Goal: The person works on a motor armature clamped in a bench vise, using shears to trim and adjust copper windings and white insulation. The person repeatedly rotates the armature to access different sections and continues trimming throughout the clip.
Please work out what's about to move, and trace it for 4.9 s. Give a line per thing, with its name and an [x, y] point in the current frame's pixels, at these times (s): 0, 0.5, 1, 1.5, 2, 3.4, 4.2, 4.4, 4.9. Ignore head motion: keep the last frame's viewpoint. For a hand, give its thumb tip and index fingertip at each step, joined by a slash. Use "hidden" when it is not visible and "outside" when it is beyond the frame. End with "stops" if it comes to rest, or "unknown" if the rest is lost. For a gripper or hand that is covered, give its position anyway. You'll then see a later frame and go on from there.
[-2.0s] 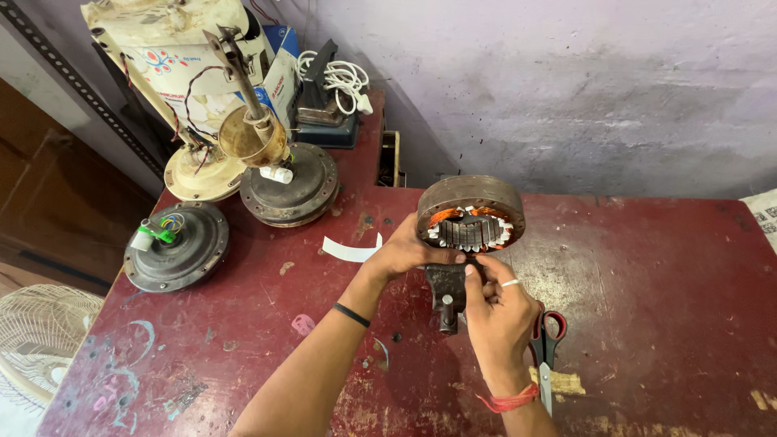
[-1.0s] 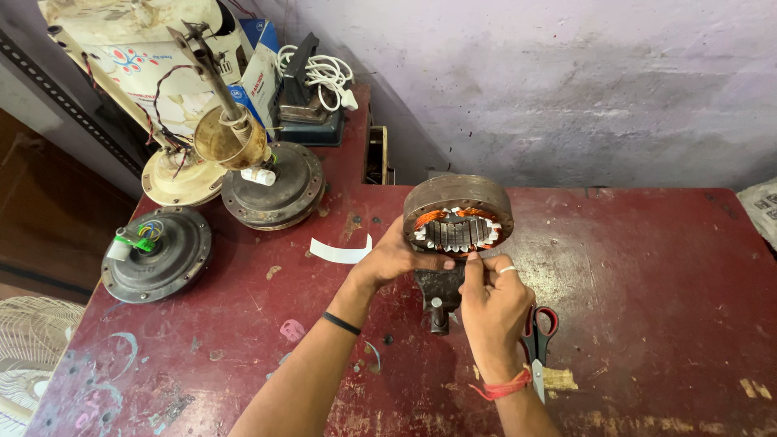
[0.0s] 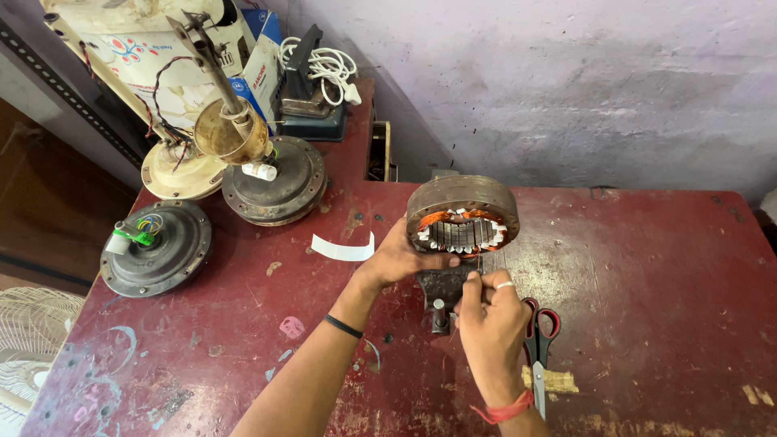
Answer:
thin copper wire strand: [480, 267] [476, 277] hidden hidden hidden [477, 283] [473, 357] stops
right hand: [473, 275]/[470, 288] [462, 292]/[463, 306] [465, 275]/[516, 211] [467, 261]/[516, 193] [463, 259]/[521, 178] [479, 266]/[484, 259] [516, 372]/[539, 327] [490, 271]/[533, 212] [467, 255]/[488, 203]

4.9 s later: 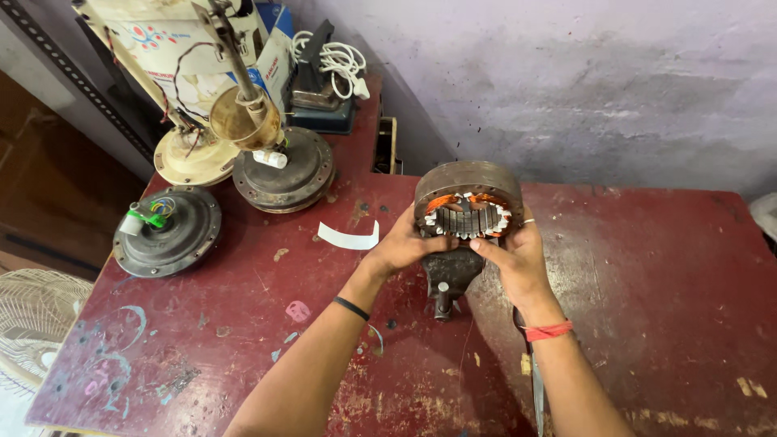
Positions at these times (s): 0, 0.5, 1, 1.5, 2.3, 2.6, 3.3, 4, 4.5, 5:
thin copper wire strand: [469, 325] [484, 246] [485, 290] [484, 307] [480, 316] [483, 308] hidden hidden hidden hidden
left hand: [457, 243]/[459, 206] [456, 245]/[459, 206] [456, 244]/[459, 211] [457, 241]/[459, 208] [457, 240]/[460, 205] [457, 243]/[460, 208] [437, 288]/[452, 251] [464, 304]/[477, 288] [470, 298]/[473, 286] [465, 292]/[468, 285]
right hand: [473, 243]/[494, 194] [481, 258]/[491, 247] [487, 310]/[482, 309] outside [481, 352]/[476, 353] outside [449, 362]/[464, 330] [425, 413]/[433, 375] [505, 329]/[493, 323] [510, 348]/[478, 339]

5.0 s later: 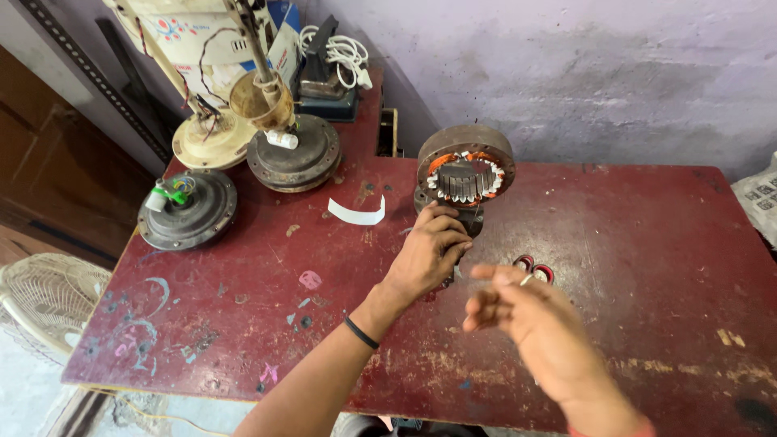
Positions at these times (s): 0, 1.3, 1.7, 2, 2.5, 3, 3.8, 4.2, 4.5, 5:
thin copper wire strand: hidden hidden hidden hidden hidden [448, 205] [460, 210] [456, 218] [474, 214] [489, 244]
left hand: [466, 248]/[468, 242] [469, 234]/[465, 231] [468, 228]/[464, 227] [469, 227]/[463, 228] [401, 160]/[415, 160] [443, 125]/[465, 161] [411, 181]/[446, 161] [450, 215]/[454, 162] [454, 214]/[457, 171] [453, 215]/[461, 170]
right hand: [506, 287]/[478, 284] [577, 196]/[581, 178] [495, 215]/[487, 204] [493, 225]/[491, 240] [480, 181]/[484, 177] [467, 175]/[470, 171] [460, 221]/[464, 209] [456, 226]/[462, 212] [484, 226]/[473, 226] [490, 272]/[477, 282]

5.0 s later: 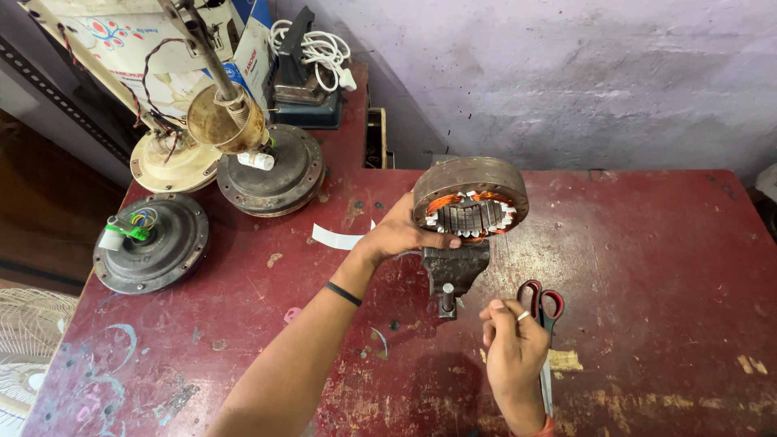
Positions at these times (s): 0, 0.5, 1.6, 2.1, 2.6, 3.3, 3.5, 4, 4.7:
thin copper wire strand: [495, 273] [501, 259] [412, 260] [464, 237] [485, 243] [490, 264] stops
right hand: [498, 306]/[484, 317] [498, 278]/[502, 267] [417, 262]/[414, 267] [469, 239]/[475, 241] [484, 252]/[482, 266] [488, 284]/[488, 303] [482, 288]/[483, 308] [486, 281]/[485, 294] [483, 290]/[484, 297]

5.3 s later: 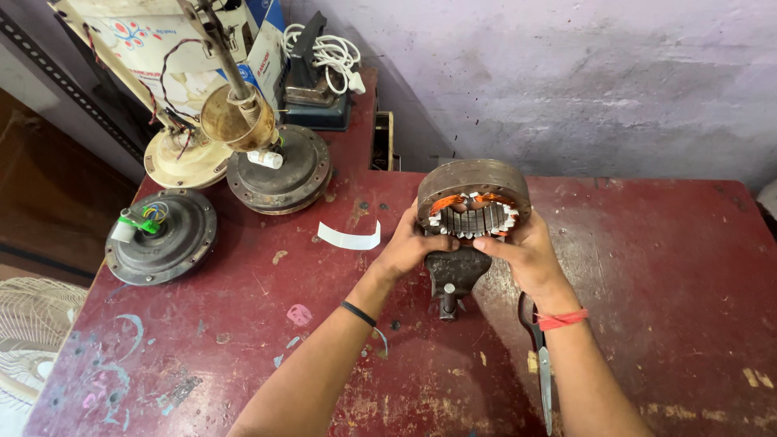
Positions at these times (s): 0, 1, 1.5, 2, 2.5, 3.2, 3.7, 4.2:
scissors with red and black handles: [541, 348] [541, 348] [541, 348] [533, 349] [571, 265] [542, 239] [515, 294] [543, 267]
left hand: [457, 247]/[459, 208] [452, 246]/[452, 185] [455, 245]/[454, 198] [455, 245]/[453, 198] [454, 245]/[459, 204] [454, 247]/[458, 201] [455, 240]/[458, 198] [456, 241]/[453, 194]
right hand: [477, 242]/[484, 198] [477, 246]/[481, 206] [514, 240]/[528, 219] [529, 377]/[540, 369] [519, 258]/[518, 249] [497, 235]/[493, 230] [477, 263]/[479, 260] [503, 264]/[501, 251]

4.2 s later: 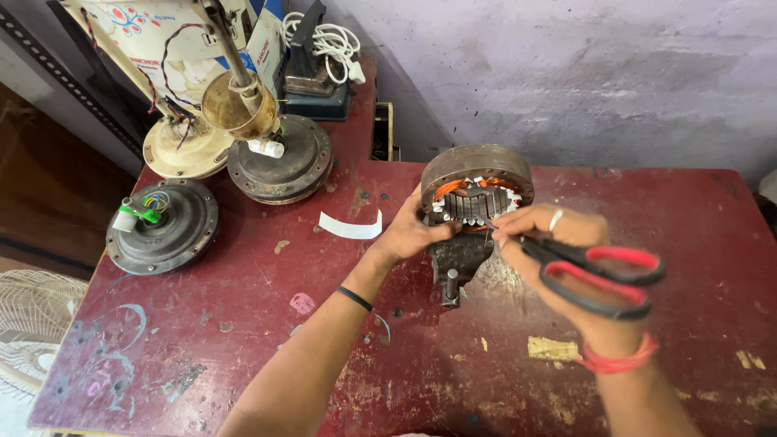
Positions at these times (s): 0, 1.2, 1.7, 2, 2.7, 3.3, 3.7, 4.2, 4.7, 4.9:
scissors with red and black handles: [546, 252] [560, 286] [619, 124] [540, 88] [469, 101] [461, 109] [459, 113] [456, 120] [453, 115] [453, 112]
right hand: [506, 251]/[504, 240] [519, 260]/[521, 258] [586, 123]/[586, 120] [519, 105]/[511, 118] [462, 144]/[468, 150] [461, 149]/[467, 155] [462, 152]/[465, 158] [454, 158]/[464, 161] [455, 155]/[460, 160] [454, 153]/[457, 156]

